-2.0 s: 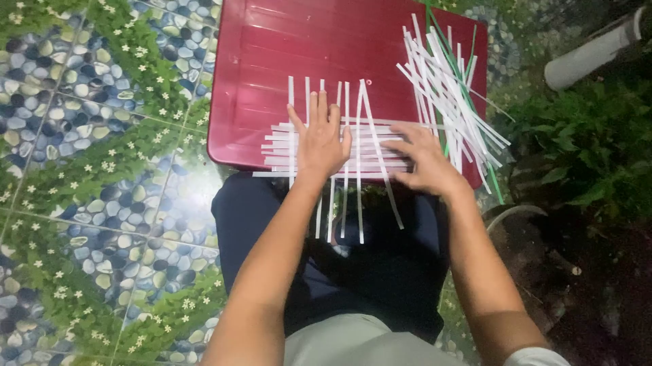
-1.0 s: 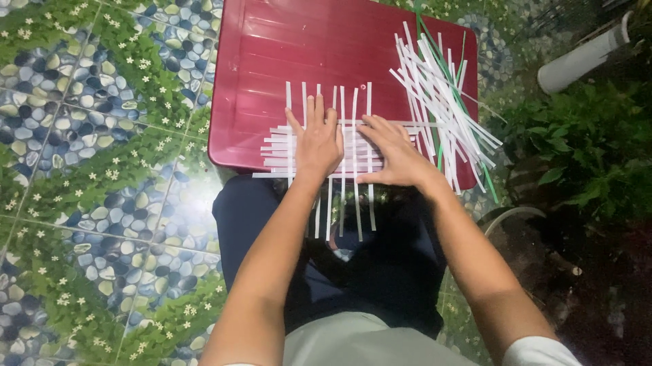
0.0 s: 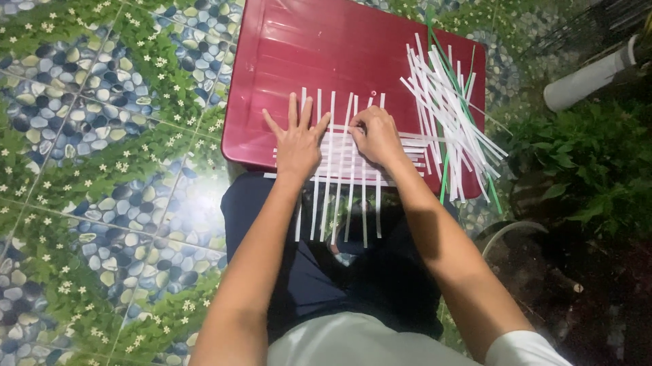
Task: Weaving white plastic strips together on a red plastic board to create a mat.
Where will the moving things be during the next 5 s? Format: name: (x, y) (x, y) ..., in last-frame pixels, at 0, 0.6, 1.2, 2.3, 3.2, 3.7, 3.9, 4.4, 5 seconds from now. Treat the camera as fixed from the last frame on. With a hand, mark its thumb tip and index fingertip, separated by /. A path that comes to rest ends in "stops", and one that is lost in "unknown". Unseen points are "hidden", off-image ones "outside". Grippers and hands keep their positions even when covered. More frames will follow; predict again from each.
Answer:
woven white strip mat: (343, 157) (344, 159) (345, 160) (347, 160) (345, 160) (346, 180) (347, 180) (347, 186) (346, 187)
white plastic strip: (393, 134) (391, 138) (394, 138) (387, 135) (380, 136) (385, 155) (387, 155) (388, 158) (387, 153)
left hand: (311, 134)/(330, 117) (315, 135)/(335, 117) (314, 137)/(333, 118) (308, 139)/(315, 102) (307, 139)/(318, 108) (318, 158)/(324, 131) (319, 158)/(325, 131) (314, 165)/(321, 137) (314, 164)/(320, 136)
right hand: (352, 132)/(352, 126) (356, 131)/(358, 128) (361, 133)/(361, 128) (330, 121)/(327, 115) (324, 121)/(321, 95) (336, 139)/(324, 109) (342, 141)/(328, 109) (338, 145)/(326, 117) (334, 149)/(330, 111)

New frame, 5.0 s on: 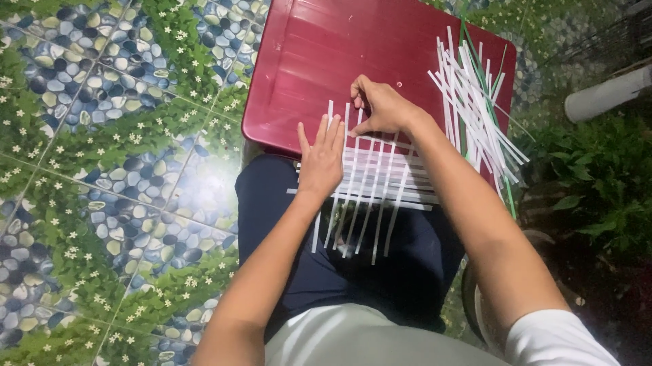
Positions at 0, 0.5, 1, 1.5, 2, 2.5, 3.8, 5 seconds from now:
woven white strip mat: (364, 177) (363, 177) (365, 177) (364, 176) (365, 175) (365, 176) (367, 146) (374, 134)
white plastic strip: (409, 146) (405, 144) (406, 144) (403, 142) (397, 139) (397, 140) (396, 107) (399, 110)
left hand: (334, 151)/(343, 123) (335, 143)/(338, 111) (347, 150)/(326, 117) (349, 149)/(322, 117) (350, 149)/(322, 118) (350, 150)/(322, 118) (347, 120)/(328, 87) (349, 103)/(331, 72)
right hand: (356, 138)/(355, 99) (356, 142)/(357, 130) (355, 141)/(356, 130) (351, 141)/(350, 132) (351, 142)/(357, 113) (351, 140)/(360, 118) (358, 114)/(353, 96) (378, 117)/(382, 99)

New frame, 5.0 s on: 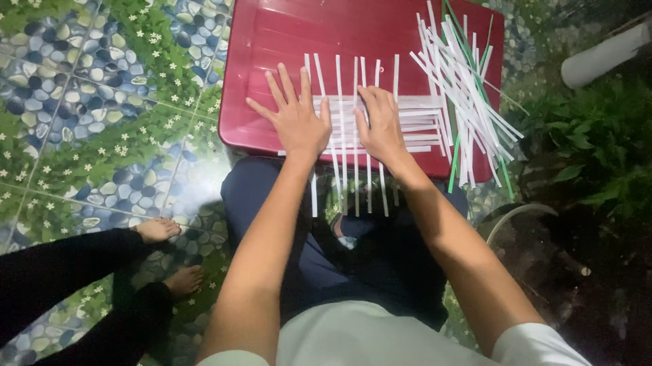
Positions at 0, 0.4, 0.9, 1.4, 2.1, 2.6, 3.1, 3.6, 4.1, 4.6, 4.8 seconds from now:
left hand: (325, 97)/(303, 66) (322, 90)/(305, 58) (320, 89)/(304, 57) (314, 98)/(311, 64) (300, 93)/(288, 64) (301, 93)/(287, 64) (300, 93)/(288, 62) (299, 95)/(289, 63) (299, 96)/(288, 64) (294, 103)/(310, 61) (296, 106)/(306, 71)
right hand: (358, 108)/(360, 88) (359, 98)/(360, 77) (364, 101)/(359, 83) (356, 102)/(349, 87) (310, 142)/(317, 80) (316, 119)/(310, 81) (304, 159)/(302, 72) (298, 162)/(297, 75) (301, 164)/(301, 82) (306, 163)/(311, 77) (305, 164)/(313, 74)

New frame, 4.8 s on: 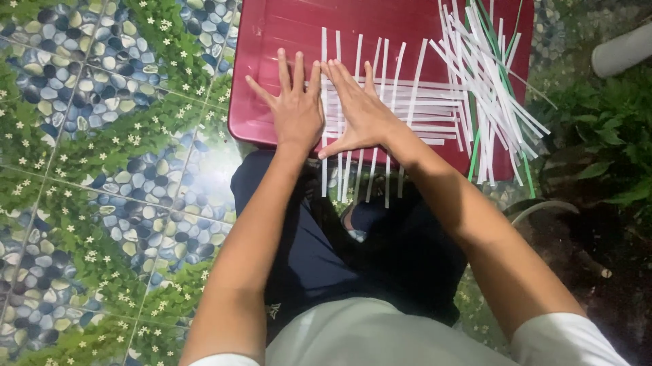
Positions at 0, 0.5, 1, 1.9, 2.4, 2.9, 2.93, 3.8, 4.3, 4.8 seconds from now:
white plastic strip: (392, 83) (392, 83) (393, 81) (391, 80) (386, 80) (368, 79) stops
left hand: (308, 97)/(319, 60) (327, 89)/(318, 60) stops
right hand: (317, 158)/(327, 64) (318, 155)/(324, 66) (323, 153)/(328, 69) (444, 92)/(442, 78) (441, 82)/(440, 85) (425, 80)/(421, 83) (424, 80)/(420, 83) (381, 84)/(380, 61) (336, 141)/(338, 59) (330, 141)/(336, 59)

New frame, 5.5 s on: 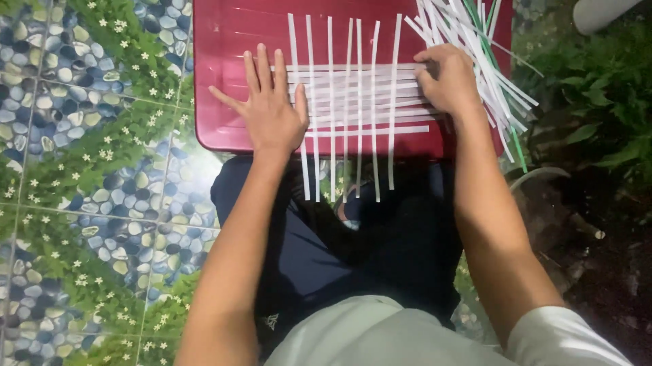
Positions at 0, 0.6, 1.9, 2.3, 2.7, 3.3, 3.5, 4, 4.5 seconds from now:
right hand: (419, 69)/(416, 60) (448, 73)/(442, 70) (434, 70)/(433, 66) (431, 69)/(437, 63) (427, 70)/(440, 58) (426, 66)/(436, 59) (416, 59)/(426, 48) (367, 76)/(365, 50) (331, 83)/(336, 69)

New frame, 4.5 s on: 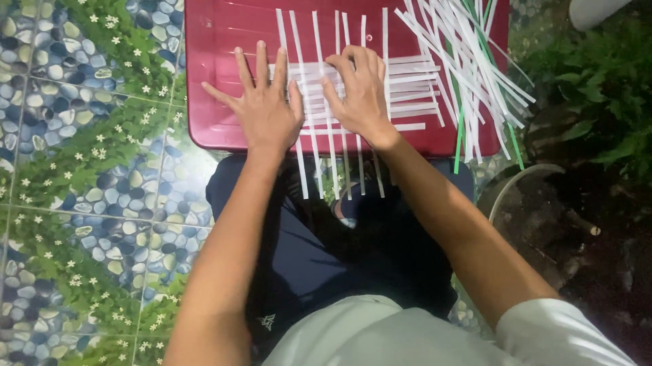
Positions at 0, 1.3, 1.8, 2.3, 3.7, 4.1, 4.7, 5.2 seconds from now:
left hand: (293, 83)/(282, 45) (290, 85)/(283, 62) (297, 89)/(284, 62) (305, 100)/(286, 60) (299, 99)/(290, 63) stops
right hand: (326, 78)/(330, 63) (337, 135)/(332, 68) (339, 133)/(332, 68) (342, 143)/(338, 64) (329, 150)/(326, 62) (324, 150)/(327, 61) (343, 144)/(339, 62) (360, 142)/(352, 66)

